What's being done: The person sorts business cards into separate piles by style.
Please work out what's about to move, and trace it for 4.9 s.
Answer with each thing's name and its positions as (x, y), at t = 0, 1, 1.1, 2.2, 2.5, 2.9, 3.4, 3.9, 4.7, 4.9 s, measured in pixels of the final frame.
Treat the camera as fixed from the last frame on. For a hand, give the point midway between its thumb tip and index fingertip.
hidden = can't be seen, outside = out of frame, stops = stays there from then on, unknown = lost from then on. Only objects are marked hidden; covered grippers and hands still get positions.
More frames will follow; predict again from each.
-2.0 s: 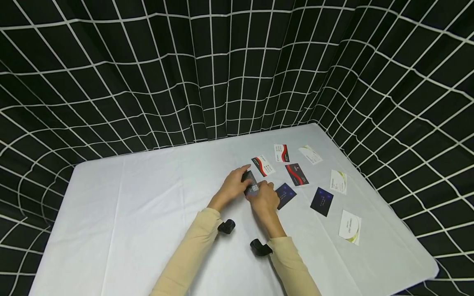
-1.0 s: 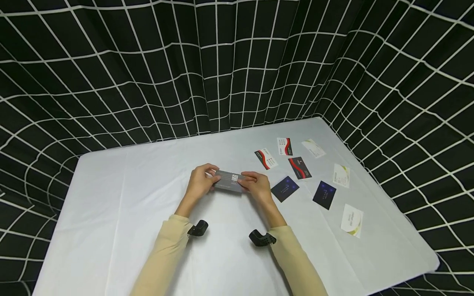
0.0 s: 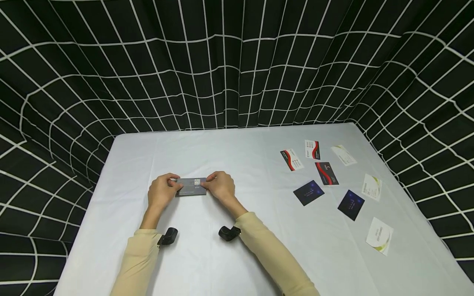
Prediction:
dark navy business card: (309, 192) (309, 192) (309, 192) (306, 192) (307, 192) (309, 193) (300, 187) (274, 184) (215, 183) (200, 184)
left hand: (184, 181) (184, 183) (184, 182) (294, 192) (306, 196) (307, 190) (295, 187) (268, 180) (208, 179) (193, 180)
right hand: (208, 183) (207, 185) (208, 185) (316, 187) (316, 190) (322, 188) (318, 187) (292, 182) (232, 177) (217, 177)

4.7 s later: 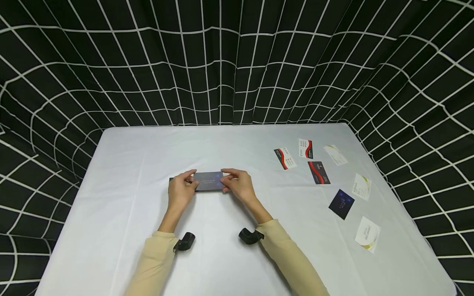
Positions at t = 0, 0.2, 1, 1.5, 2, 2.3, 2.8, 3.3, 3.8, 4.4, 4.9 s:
dark navy business card: (208, 181) (193, 181) (182, 183) stops
left hand: (202, 177) (186, 177) (174, 180) (175, 181) (175, 182) (176, 183) (175, 181) (222, 181) (283, 194) (332, 206) (334, 205)
right hand: (226, 175) (210, 175) (200, 179) (200, 179) (200, 182) (202, 183) (203, 184) (226, 184) (308, 184) (347, 197) (344, 194)

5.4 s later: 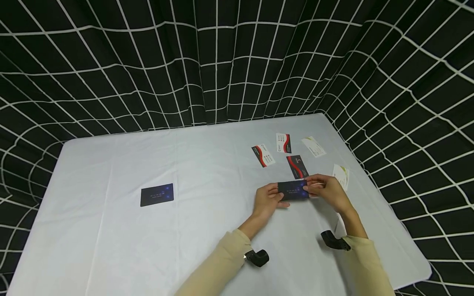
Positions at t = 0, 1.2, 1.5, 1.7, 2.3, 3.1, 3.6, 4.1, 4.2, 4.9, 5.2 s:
dark navy business card: (293, 190) (216, 189) (190, 188) (172, 188) (156, 192) (157, 192) (158, 193) (158, 192) (159, 193) (154, 194) (154, 194)
left hand: (287, 190) (207, 186) (179, 185) (162, 186) (144, 188) (145, 190) (145, 191) (143, 188) (148, 184) (240, 158) (264, 149)
right hand: (310, 184) (232, 182) (207, 184) (190, 185) (173, 191) (174, 191) (174, 191) (176, 189) (178, 186) (263, 162) (273, 161)

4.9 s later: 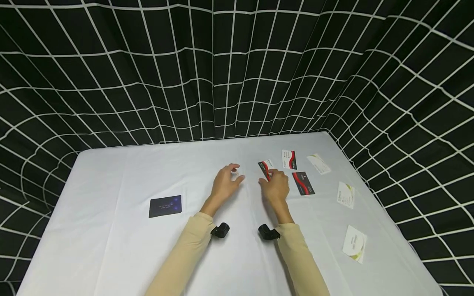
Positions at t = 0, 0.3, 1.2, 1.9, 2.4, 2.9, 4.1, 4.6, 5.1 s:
white business card with red wave: (267, 168) (270, 168) (260, 177) (217, 190) (200, 196) stops
left hand: (247, 171) (270, 163) (255, 174) (211, 190) (195, 197) (193, 199) (205, 193) (265, 189) (297, 182)
right hand: (269, 175) (279, 175) (272, 174) (231, 185) (215, 191) (213, 192) (244, 183) (301, 180) (312, 185)

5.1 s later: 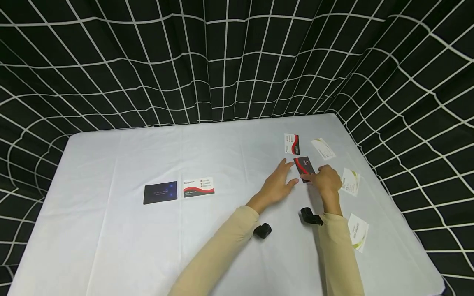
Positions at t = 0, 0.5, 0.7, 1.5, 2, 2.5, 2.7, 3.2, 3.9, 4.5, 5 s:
black business card with red wave: (304, 169) (301, 167) (299, 166) (267, 169) (228, 176) (200, 180) (197, 181) (198, 184) (198, 185) stops
left hand: (300, 170) (302, 166) (296, 163) (260, 166) (223, 173) (194, 176) (190, 176) (191, 178) (192, 181) (191, 185) (196, 174)
right hand: (316, 174) (309, 170) (307, 169) (280, 166) (242, 169) (215, 173) (212, 174) (213, 178) (214, 180) stops

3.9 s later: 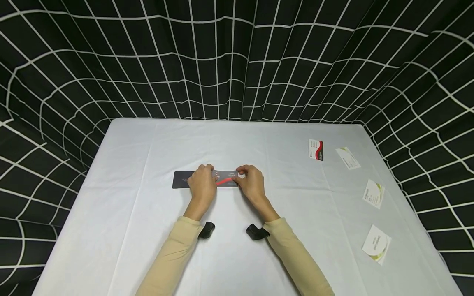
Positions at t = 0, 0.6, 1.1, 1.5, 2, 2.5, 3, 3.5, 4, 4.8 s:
white business card with red wave: (316, 150) (316, 150) (316, 150) (316, 150) (316, 150) (316, 149) (315, 151) (312, 152) (304, 154) (276, 167)
left hand: (219, 173) (219, 177) (225, 167) (256, 165) (289, 169) (309, 162) (311, 157) (314, 157) (302, 157) (270, 162)
right hand: (240, 175) (238, 177) (240, 176) (263, 173) (307, 159) (320, 147) (320, 148) (321, 147) (317, 151) (293, 164)

